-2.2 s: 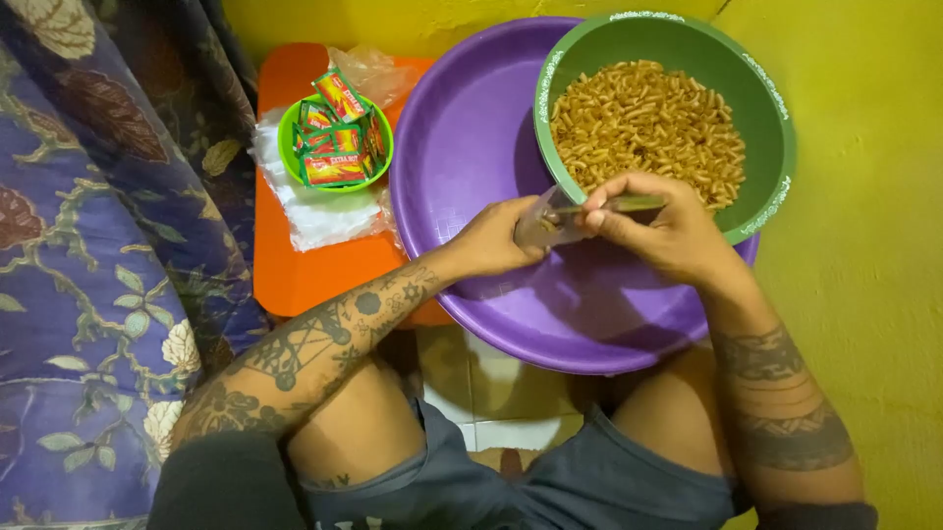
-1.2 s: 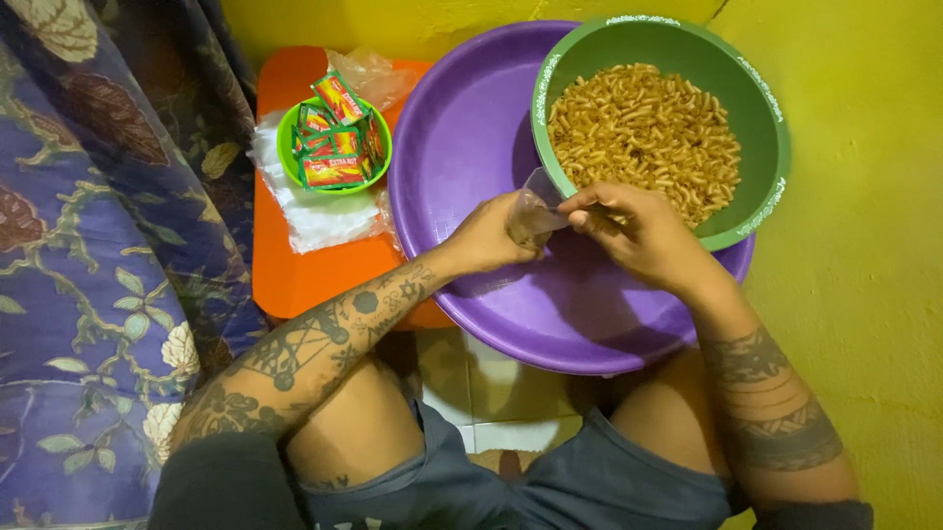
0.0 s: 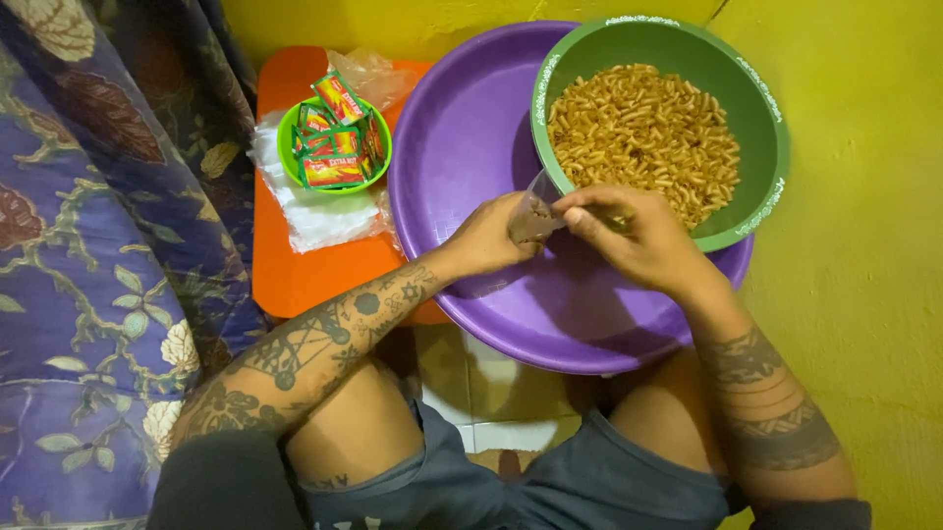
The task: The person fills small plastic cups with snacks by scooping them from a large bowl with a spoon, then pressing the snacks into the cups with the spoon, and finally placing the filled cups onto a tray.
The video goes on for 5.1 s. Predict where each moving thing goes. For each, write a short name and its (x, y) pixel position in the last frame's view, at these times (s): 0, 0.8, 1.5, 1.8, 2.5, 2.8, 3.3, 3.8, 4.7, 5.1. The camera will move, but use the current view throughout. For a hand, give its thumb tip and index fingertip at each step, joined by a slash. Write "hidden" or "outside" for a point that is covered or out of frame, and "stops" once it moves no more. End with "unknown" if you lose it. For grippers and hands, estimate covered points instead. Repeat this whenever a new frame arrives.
small clear plastic bag: (533, 213) (537, 214) (534, 214) (529, 215) (532, 219) (518, 182) (449, 120) (453, 125) stops
metal spoon: (572, 213) (571, 206) (569, 208) (561, 220) (568, 222) (649, 152) (725, 128) (636, 173) (661, 154) (725, 128)
left hand: (534, 251)/(542, 212) (534, 253)/(540, 218) (531, 250)/(540, 219) (532, 251)/(539, 219) (536, 264)/(543, 240) (526, 229)/(531, 192) (467, 155)/(444, 125) (471, 164)/(449, 132) (471, 166)/(459, 138) (472, 166)/(459, 139)
right hand: (568, 217)/(558, 210) (577, 208)/(566, 202) (572, 214)/(563, 204) (556, 229)/(548, 221) (565, 235)/(551, 229) (688, 146)/(665, 137) (733, 130)/(729, 122) (623, 172)/(625, 153) (677, 146)/(671, 145) (740, 125)/(733, 120)

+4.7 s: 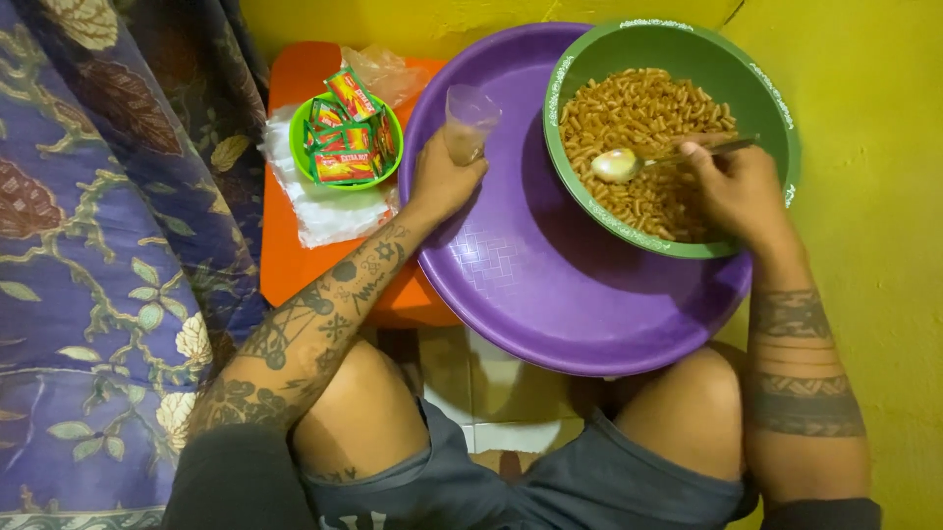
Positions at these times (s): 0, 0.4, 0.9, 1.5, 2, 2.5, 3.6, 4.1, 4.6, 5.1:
small clear plastic bag: (467, 125) (467, 126) (470, 128) (471, 129) (472, 130) (471, 131) (481, 142) (489, 150) (492, 150) (506, 169)
metal spoon: (672, 156) (736, 131) (641, 175) (655, 171) (757, 135) (649, 180) (688, 157) (692, 153) (689, 154) (698, 143)
left hand: (481, 166)/(469, 138) (481, 166)/(469, 139) (486, 168)/(468, 141) (488, 169)/(471, 140) (484, 170)/(473, 143) (492, 171)/(475, 145) (490, 175)/(484, 153) (493, 184)/(496, 159) (494, 183)/(497, 160) (506, 209)/(510, 182)
right hand: (688, 148)/(682, 148) (752, 128)/(745, 123) (652, 181)/(645, 168) (648, 156)/(640, 161) (763, 117)/(758, 109) (625, 175)/(621, 159) (694, 146)/(678, 160) (701, 140)/(683, 155) (695, 142)/(677, 161) (714, 124)/(694, 134)

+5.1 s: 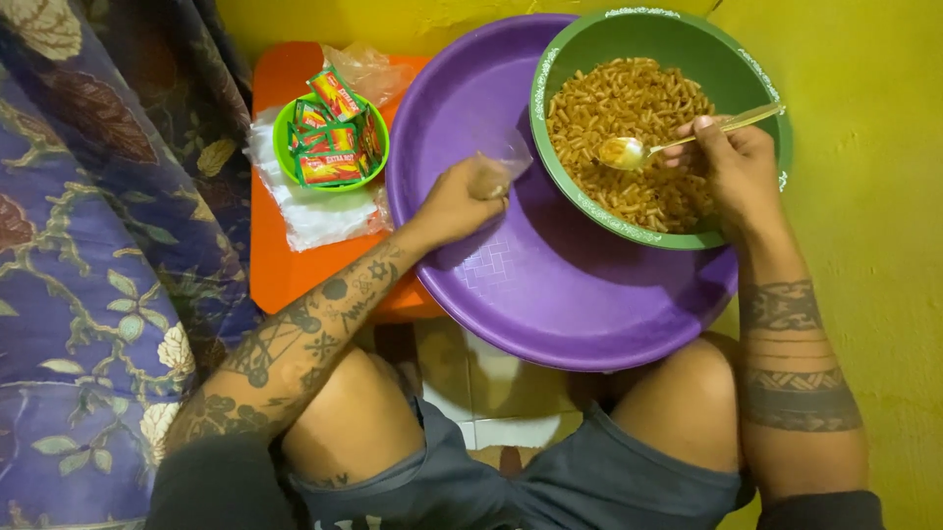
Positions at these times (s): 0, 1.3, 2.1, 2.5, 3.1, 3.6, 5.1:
small clear plastic bag: (497, 166) (533, 209) (528, 214) (527, 213) (533, 214) stops
metal spoon: (688, 137) (570, 210) (557, 221) (561, 223) (577, 211) (568, 217) (562, 214)
left hand: (497, 208)/(501, 180) (534, 256)/(539, 220) (532, 254)/(538, 219) (532, 250)/(532, 213) (535, 247)/(538, 213) stops
right hand: (703, 118)/(684, 129) (567, 214)/(554, 204) (558, 231)/(546, 227) (561, 236)/(539, 227) (577, 217)/(557, 210) (567, 223)/(548, 220) (562, 222)/(542, 215)

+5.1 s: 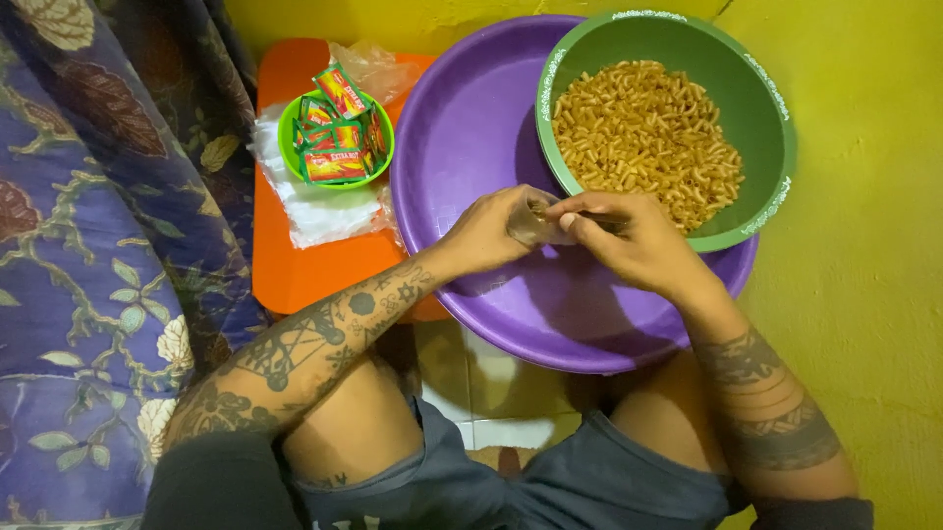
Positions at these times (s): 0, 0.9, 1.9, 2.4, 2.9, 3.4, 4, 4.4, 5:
right hand: (569, 224)/(549, 216) (568, 227)/(550, 222) (578, 214)/(556, 209) (571, 219)/(553, 211) (568, 218)/(551, 212) (569, 215)/(554, 207) (555, 233)/(539, 223) (561, 219)/(547, 209) (552, 236)/(541, 226)

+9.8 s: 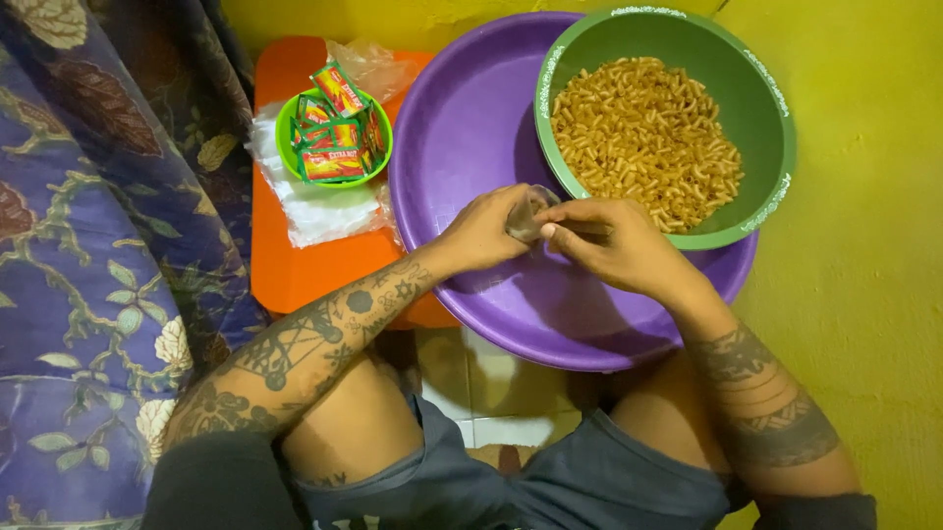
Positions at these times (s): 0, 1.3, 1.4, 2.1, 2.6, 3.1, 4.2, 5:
small clear plastic bag: (528, 215) (535, 214) (534, 211) (484, 130) (493, 139) (495, 145) stops
metal spoon: (557, 222) (580, 206) (609, 174) (699, 148) (732, 140) (707, 141) (699, 148) (682, 154)
left hand: (532, 246)/(540, 209) (534, 243)/(542, 202) (536, 240)/(543, 202) (488, 159)/(489, 132) (493, 169)/(493, 138) (493, 177)/(495, 142) stops
right hand: (548, 241)/(541, 226) (576, 195)/(560, 189) (620, 162)/(597, 159) (710, 140)/(703, 143) (748, 141)/(740, 138) (711, 135)/(704, 133) (700, 142)/(692, 150) (688, 144)/(677, 146)

